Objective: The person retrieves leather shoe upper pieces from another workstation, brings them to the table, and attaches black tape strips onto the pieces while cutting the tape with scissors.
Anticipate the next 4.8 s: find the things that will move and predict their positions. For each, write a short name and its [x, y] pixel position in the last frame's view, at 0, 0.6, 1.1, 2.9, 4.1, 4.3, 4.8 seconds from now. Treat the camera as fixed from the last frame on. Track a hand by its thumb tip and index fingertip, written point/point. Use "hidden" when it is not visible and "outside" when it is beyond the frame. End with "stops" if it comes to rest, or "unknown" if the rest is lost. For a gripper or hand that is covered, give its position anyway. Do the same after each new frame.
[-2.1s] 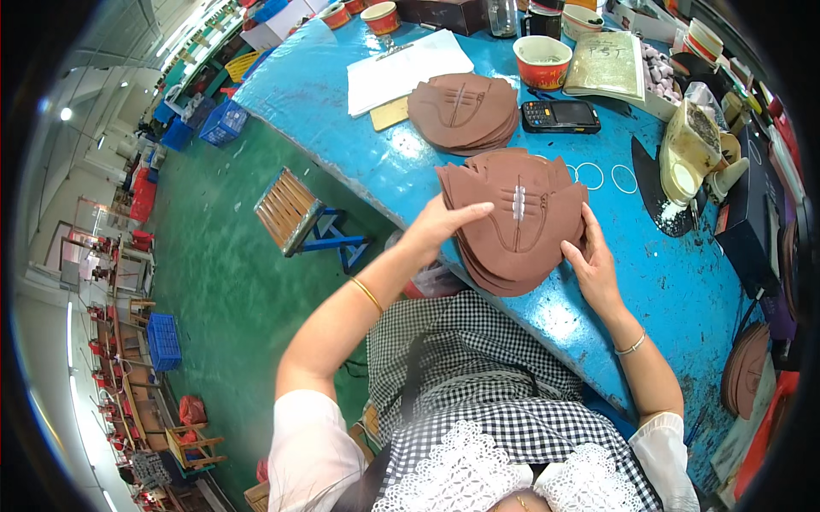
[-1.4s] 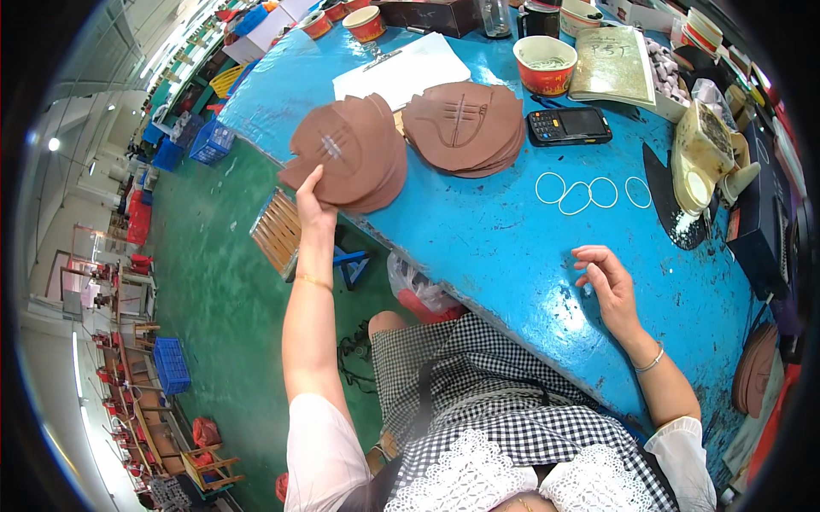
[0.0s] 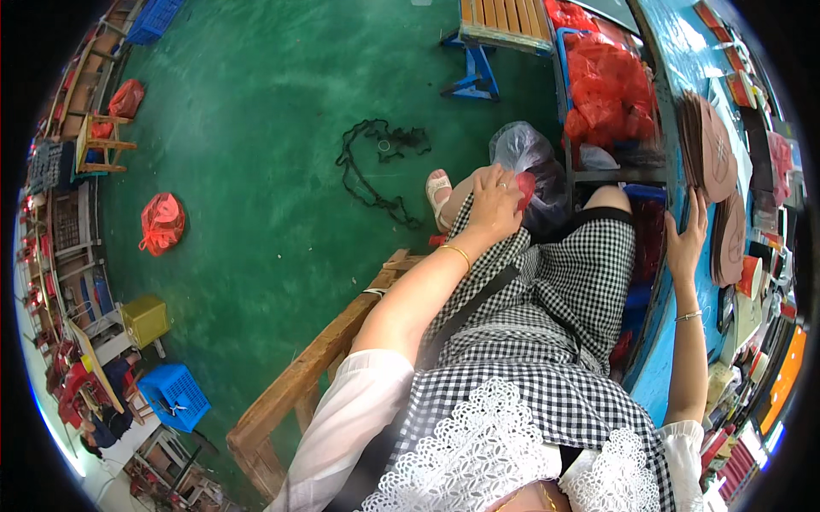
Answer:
left hand: [515, 212]/[521, 198] [493, 211]/[496, 196] [467, 231]/[438, 214] [196, 103]/[190, 105] [108, 70]/[111, 74] [103, 68]/[106, 71] [91, 81]/[93, 82]
right hand: [672, 213]/[694, 187] [676, 225]/[696, 198] [676, 256]/[693, 208] outside outside [119, 13]/[121, 13] [125, 11]/[126, 11]

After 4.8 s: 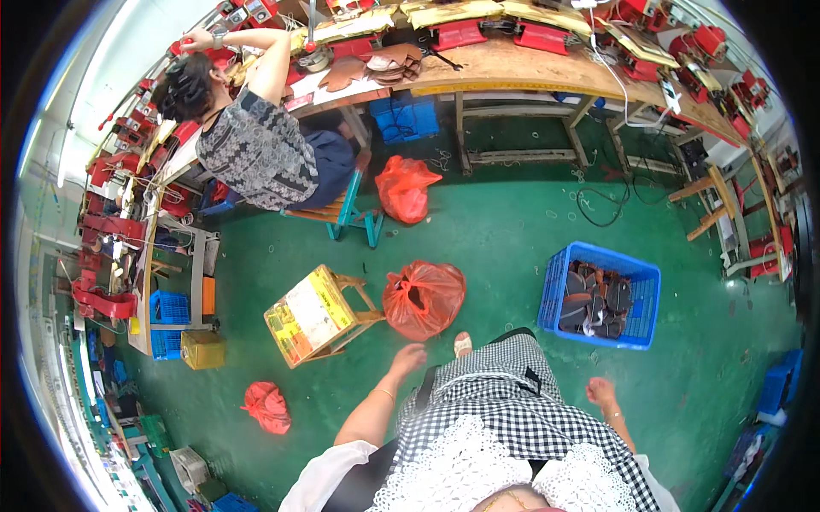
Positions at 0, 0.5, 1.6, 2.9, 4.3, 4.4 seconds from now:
left hand: [422, 352]/[423, 347] [454, 296]/[455, 295] [395, 214]/[396, 217] [378, 216]/[382, 219] [493, 250]/[496, 249] [500, 249]/[503, 248]
right hand: [589, 382]/[586, 383] [608, 231]/[606, 235] [442, 100]/[440, 103] [373, 94]/[370, 99] [391, 174]/[395, 178] [392, 174]/[396, 177]

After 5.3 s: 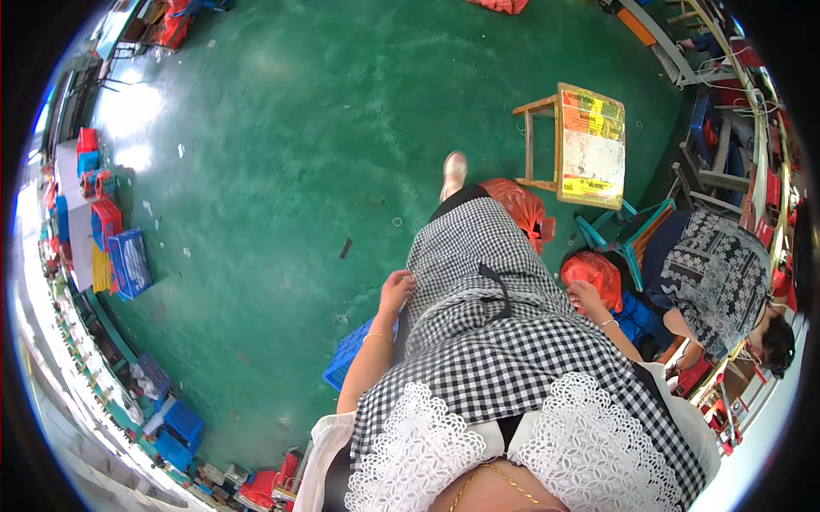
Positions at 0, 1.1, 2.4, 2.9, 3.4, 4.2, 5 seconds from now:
brown leather shoe upper: hidden [752, 211] [752, 211] [743, 217] [768, 192] hidden hidden
left hand: [407, 280]/[407, 273] outside [670, 28]/[666, 29] [660, 35]/[654, 34] [700, 64]/[698, 69] unknown
right hand: [569, 285]/[565, 285] [566, 137]/[564, 135] [737, 198]/[735, 199] [734, 219]/[728, 233] [761, 197]/[759, 200] unknown

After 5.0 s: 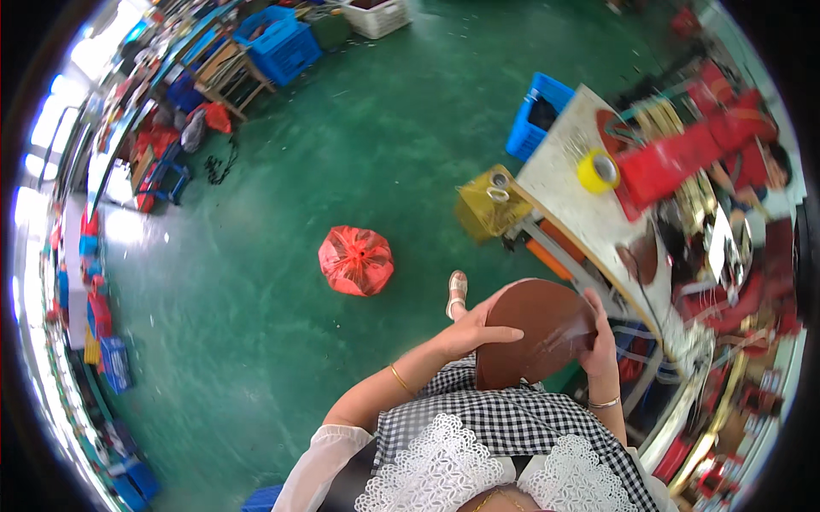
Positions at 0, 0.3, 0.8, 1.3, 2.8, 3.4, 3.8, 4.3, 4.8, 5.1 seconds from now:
brown leather shoe upper: hidden hidden hidden hidden hidden hidden hidden [170, 42] [190, 41] [189, 41]
brown leather shoe upper: [536, 333] [469, 207] [304, 82] [245, 45] [149, 70] [138, 77] [139, 73] hidden hidden hidden
left hand: [520, 332]/[524, 279] [459, 234]/[457, 218] [285, 108]/[305, 103] [237, 57]/[251, 63] [151, 81]/[155, 83] [140, 86]/[142, 87] [140, 83]/[142, 83] [164, 48]/[165, 43] [186, 47]/[189, 39] [185, 46]/[188, 39]
right hand: [599, 310]/[580, 288] [512, 180]/[503, 173] [338, 57]/[343, 54] [260, 25]/[263, 27] [156, 63]/[155, 67] [175, 64]/[179, 65] [176, 55]/[179, 57] [197, 31]/[198, 33] [211, 20]/[213, 21] [211, 18]/[212, 20]

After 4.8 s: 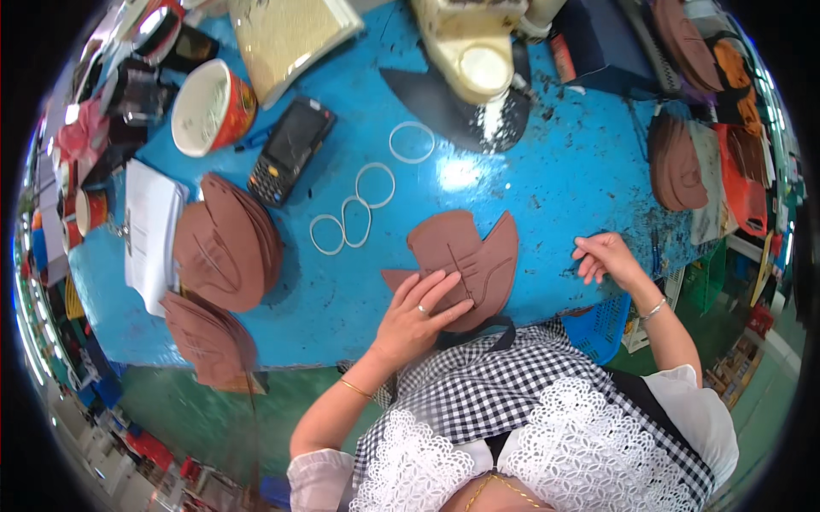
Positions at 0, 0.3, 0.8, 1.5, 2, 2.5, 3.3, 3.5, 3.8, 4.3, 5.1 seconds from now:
brown leather shoe upper: [457, 266] [454, 266] [456, 253] [487, 270] [488, 270] [488, 270] [488, 270] [488, 270] [488, 270] [488, 270] [485, 289]
metal clip glue applicator: [520, 84] [520, 84] [520, 84] [522, 74] [494, 55] [507, 81] [508, 286] [500, 294] [500, 286] [504, 290] [522, 118]
left hand: [432, 315]/[469, 304] [434, 313]/[465, 303] [469, 306]/[486, 294] [484, 325]/[503, 311] [485, 326]/[504, 313] [498, 330]/[503, 315] [497, 332]/[503, 316] [498, 332]/[504, 317] [497, 332]/[502, 318] [492, 332]/[498, 318] [487, 339]/[505, 327]
right hand: [579, 240]/[577, 258] [587, 232]/[580, 248] [579, 244]/[570, 240] [525, 82]/[525, 70] [500, 39]/[496, 27] [502, 75]/[499, 53] [512, 272]/[510, 260] [502, 280]/[501, 270] [504, 272]/[506, 261] [510, 274]/[508, 261] [532, 102]/[526, 93]

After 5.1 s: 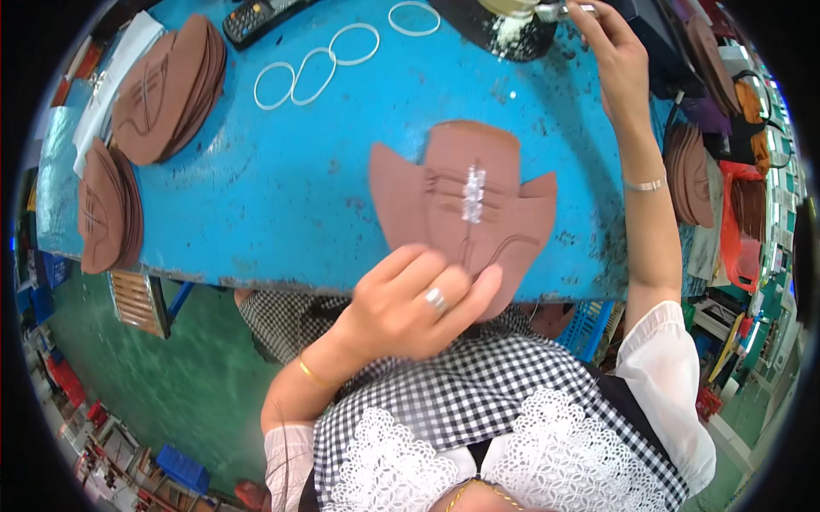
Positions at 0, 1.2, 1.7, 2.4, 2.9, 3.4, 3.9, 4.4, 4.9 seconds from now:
brown leather shoe upper: [466, 211] [295, 187] [295, 187] hidden hidden hidden hidden hidden hidden
brown leather shoe upper: hidden [467, 207] [466, 209] [301, 181] [301, 181] hidden hidden hidden hidden
brown leather shoe upper: hidden hidden hidden [463, 204] [463, 204] [305, 174] [299, 180] [299, 180] hidden
brown leather shoe upper: hidden hidden hidden hidden hidden [468, 207] [468, 207] [472, 201] [331, 193]
metal clip glue applicator: [559, 12] [498, 172] [540, 176] [489, 209] [488, 221] [528, 175] [494, 166] [569, 57] [545, 32]
left hand: [453, 290]/[488, 267] [464, 301]/[473, 276] [467, 287]/[485, 266] [462, 309]/[474, 281] [462, 289]/[475, 269] [360, 245]/[362, 220] [449, 299]/[458, 281] [438, 281]/[466, 264] [356, 278]/[374, 265]
right hand: [569, 11]/[564, 7] [494, 186]/[499, 166] [536, 183]/[535, 165] [490, 211]/[493, 192] [493, 223]/[499, 205] [532, 175]/[532, 162] [487, 177]/[496, 161] [576, 62]/[565, 53] [560, 61]/[559, 50]

